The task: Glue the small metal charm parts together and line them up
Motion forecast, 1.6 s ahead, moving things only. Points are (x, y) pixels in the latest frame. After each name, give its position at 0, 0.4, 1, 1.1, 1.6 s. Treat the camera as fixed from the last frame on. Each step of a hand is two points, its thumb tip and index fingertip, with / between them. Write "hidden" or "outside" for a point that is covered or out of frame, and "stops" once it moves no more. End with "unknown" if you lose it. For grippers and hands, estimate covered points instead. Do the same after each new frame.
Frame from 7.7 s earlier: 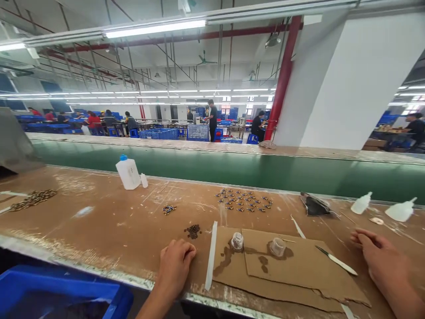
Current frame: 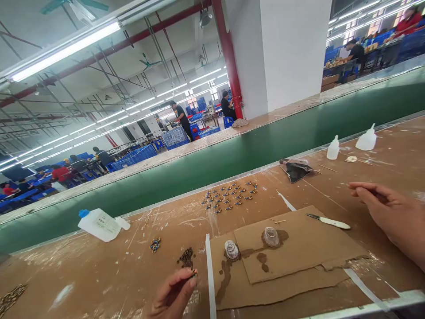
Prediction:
small metal charm part: hidden (250, 246) (271, 222) stops
right hand: (350, 186)/(348, 188) (349, 188)/(338, 187) stops

